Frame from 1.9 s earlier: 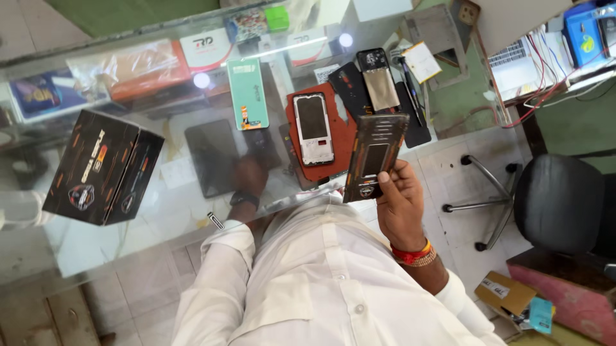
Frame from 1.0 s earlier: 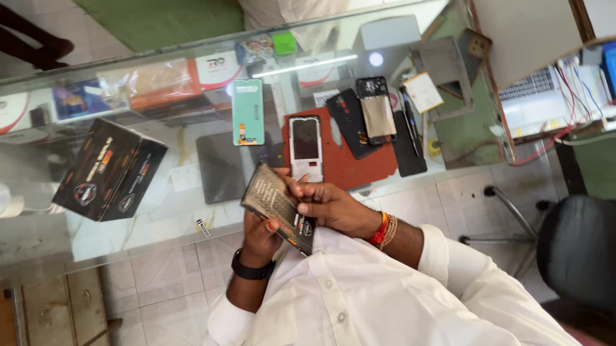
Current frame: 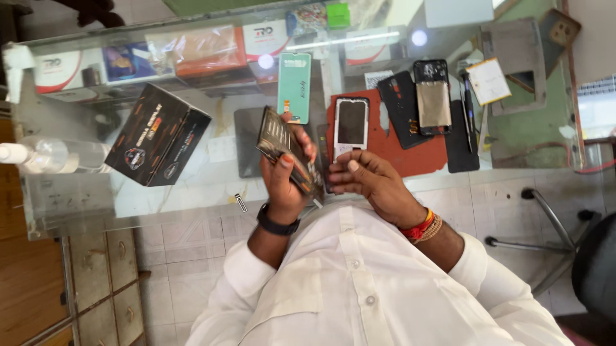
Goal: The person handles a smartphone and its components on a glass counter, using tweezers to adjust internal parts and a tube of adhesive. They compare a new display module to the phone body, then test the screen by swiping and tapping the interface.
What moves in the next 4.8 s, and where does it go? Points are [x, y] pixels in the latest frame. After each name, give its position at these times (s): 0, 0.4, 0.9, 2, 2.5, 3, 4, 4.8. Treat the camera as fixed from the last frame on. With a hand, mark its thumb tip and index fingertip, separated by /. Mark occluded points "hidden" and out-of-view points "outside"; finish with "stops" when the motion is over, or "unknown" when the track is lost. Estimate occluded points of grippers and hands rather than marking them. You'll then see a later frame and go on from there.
black display packaging sleeve: [291, 156] [312, 144] [115, 289] hidden hidden hidden hidden hidden
new display module with orange flex cable: hidden hidden [349, 127] [351, 175] [462, 95] [501, 108] [460, 140] [448, 141]
phone body with exposed circuit board: [350, 129] [350, 129] [350, 129] [350, 129] [350, 129] [350, 126] [332, 141] [325, 163]
left hand: [286, 158]/[287, 115] [322, 177]/[300, 89] [91, 328]/[70, 296] [284, 236]/[288, 229] [332, 152]/[318, 143] [351, 129]/[329, 110] [332, 122]/[322, 101] [295, 134]/[342, 133]
right hand: [352, 164]/[338, 162] [358, 139]/[341, 142] [369, 114]/[364, 104] [384, 161]/[340, 163] [485, 113]/[444, 96] [512, 132]/[475, 91] [492, 154]/[452, 121] [482, 150]/[432, 131]

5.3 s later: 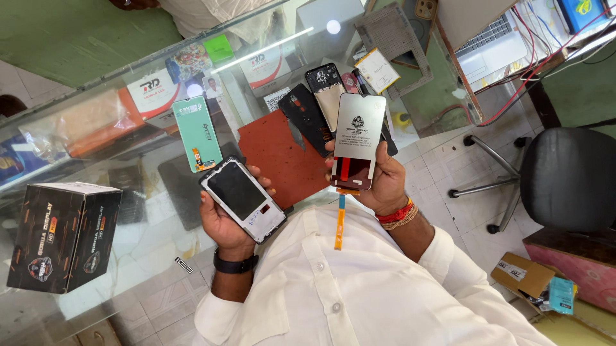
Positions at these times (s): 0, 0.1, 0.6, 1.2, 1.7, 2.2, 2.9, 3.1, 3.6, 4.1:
new display module with orange flex cable: [357, 141] [356, 142] [351, 138] [348, 137] [351, 134] [353, 136] [361, 129] [359, 129] [385, 105] [370, 125]
phone body with exposed circuit board: [243, 200] [239, 199] [233, 198] [250, 200] [227, 194] [242, 192] [247, 189] [246, 190] [241, 180] [234, 180]
left hand: [201, 194]/[237, 163] [196, 194]/[232, 164] [188, 197]/[223, 164] [223, 211]/[233, 153] [202, 219]/[202, 158] [235, 223]/[213, 163] [245, 220]/[215, 163] [244, 220]/[214, 165] [230, 210]/[208, 154] [228, 211]/[203, 153]
right hand: [387, 140]/[341, 133] [386, 140]/[341, 132] [379, 135]/[336, 127] [377, 134]/[335, 126] [378, 131]/[338, 121] [382, 132]/[342, 123] [389, 128]/[348, 114] [388, 128]/[349, 113] [386, 134]/[378, 72] [361, 165]/[361, 94]

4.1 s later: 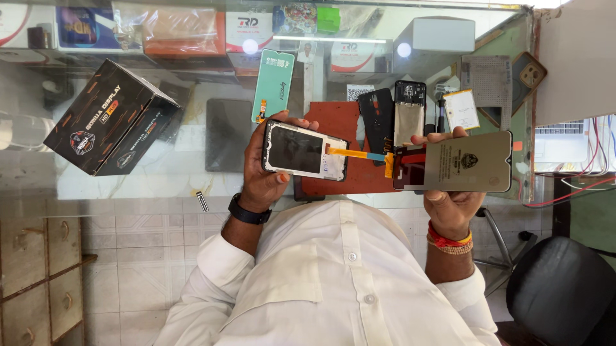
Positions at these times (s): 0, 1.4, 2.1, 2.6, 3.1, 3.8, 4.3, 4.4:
new display module with orange flex cable: [454, 162] [358, 135] [355, 130] [334, 131] [344, 135] [349, 141] [350, 150] [347, 149]
phone body with exposed circuit board: [305, 151] [342, 129] [342, 124] [333, 133] [344, 137] [346, 143] [347, 151] [346, 151]
left hand: [287, 177]/[286, 113] [340, 142]/[343, 95] [346, 149]/[354, 92] [305, 130]/[328, 78] [310, 115]/[310, 103] [342, 132]/[341, 117] [347, 146]/[345, 134] [348, 142]/[342, 135]
right hand: [428, 194]/[458, 131] [348, 173]/[369, 108] [348, 170]/[365, 119] [384, 162]/[370, 148] [371, 162]/[374, 148] [372, 150]/[361, 149] [366, 153]/[355, 151] [367, 152]/[356, 150]

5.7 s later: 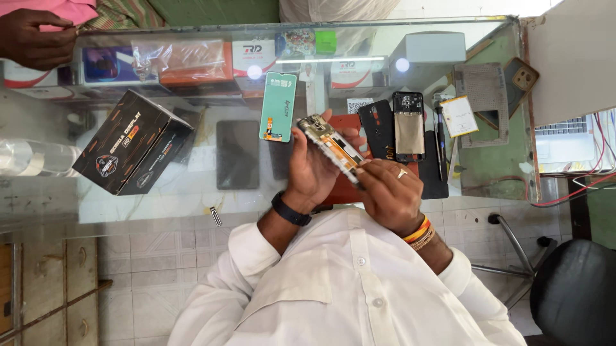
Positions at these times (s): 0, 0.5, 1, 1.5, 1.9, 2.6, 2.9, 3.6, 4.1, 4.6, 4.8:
new display module with orange flex cable: [330, 154] [332, 149] [341, 148] [325, 151] [326, 152] [329, 152] [330, 152] [332, 150] [342, 149] [367, 150] [373, 151]
phone body with exposed circuit board: [332, 150] [332, 146] [341, 148] [325, 152] [326, 153] [329, 153] [330, 153] [332, 151] [342, 150] [367, 151] [372, 152]
left hand: [292, 131]/[330, 113] [286, 116]/[329, 111] [342, 153]/[345, 134] [339, 153]/[336, 132] [341, 153]/[333, 131] [344, 156]/[343, 134] [343, 156]/[345, 134] [344, 156]/[347, 133] [354, 156]/[354, 130] [377, 162]/[388, 137] [382, 166]/[395, 143]
right hand: [360, 177]/[363, 170] [356, 180]/[360, 168] [379, 159]/[380, 154] [388, 163]/[367, 161] [385, 162]/[368, 166] [385, 169]/[372, 173] [384, 170]/[371, 174] [383, 175]/[387, 168] [394, 175]/[400, 175] [411, 189]/[417, 193] [410, 198]/[415, 199]

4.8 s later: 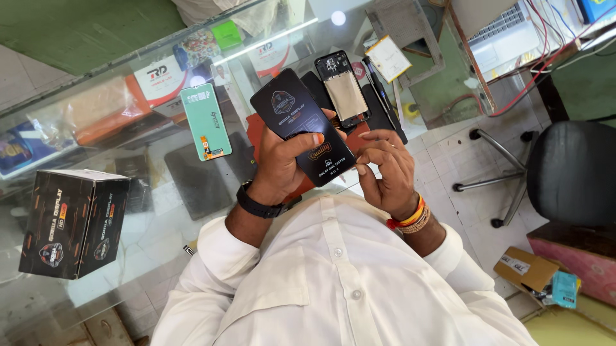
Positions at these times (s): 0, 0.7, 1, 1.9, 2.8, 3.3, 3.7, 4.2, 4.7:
new display module with orange flex cable: [303, 128] [313, 135] [315, 133] [316, 136] [313, 135] [304, 139] [301, 137] [304, 137] [297, 131]
phone body with exposed circuit board: [303, 129] [313, 136] [315, 134] [316, 137] [313, 136] [304, 140] [301, 138] [304, 138] [297, 132]
left hand: [317, 139]/[322, 110] [324, 142]/[331, 118] [325, 139]/[335, 119] [325, 139]/[337, 121] [321, 138]/[332, 120] [309, 136]/[316, 115] stops
right hand: [359, 158]/[363, 158] [366, 166]/[365, 160] [366, 165]/[365, 159] [365, 166]/[365, 161] [361, 163]/[363, 158] [345, 164]/[356, 154] [346, 162]/[356, 154] [353, 157]/[359, 151] [353, 151]/[359, 136]

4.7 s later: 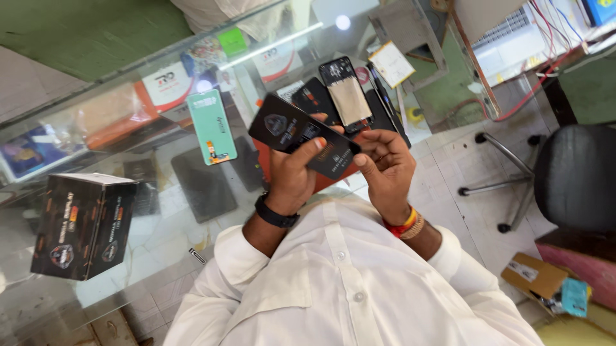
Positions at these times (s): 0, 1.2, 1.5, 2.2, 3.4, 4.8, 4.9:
new display module with orange flex cable: [302, 136] [267, 144] [260, 145] [270, 145] hidden hidden hidden
phone body with exposed circuit board: [302, 136] [271, 143] [262, 143] [267, 141] [269, 139] [273, 136] [267, 138]
left hand: [320, 140]/[320, 117] [252, 165]/[272, 99] [254, 175]/[260, 101] [227, 162]/[271, 96] [235, 163]/[286, 111] [245, 156]/[276, 109] [238, 156]/[275, 111]
right hand: [357, 155]/[363, 140] [286, 162]/[285, 148] [282, 163]/[284, 152] [283, 159]/[277, 153] [287, 164]/[273, 152] [288, 159]/[274, 151] [289, 166]/[274, 155]

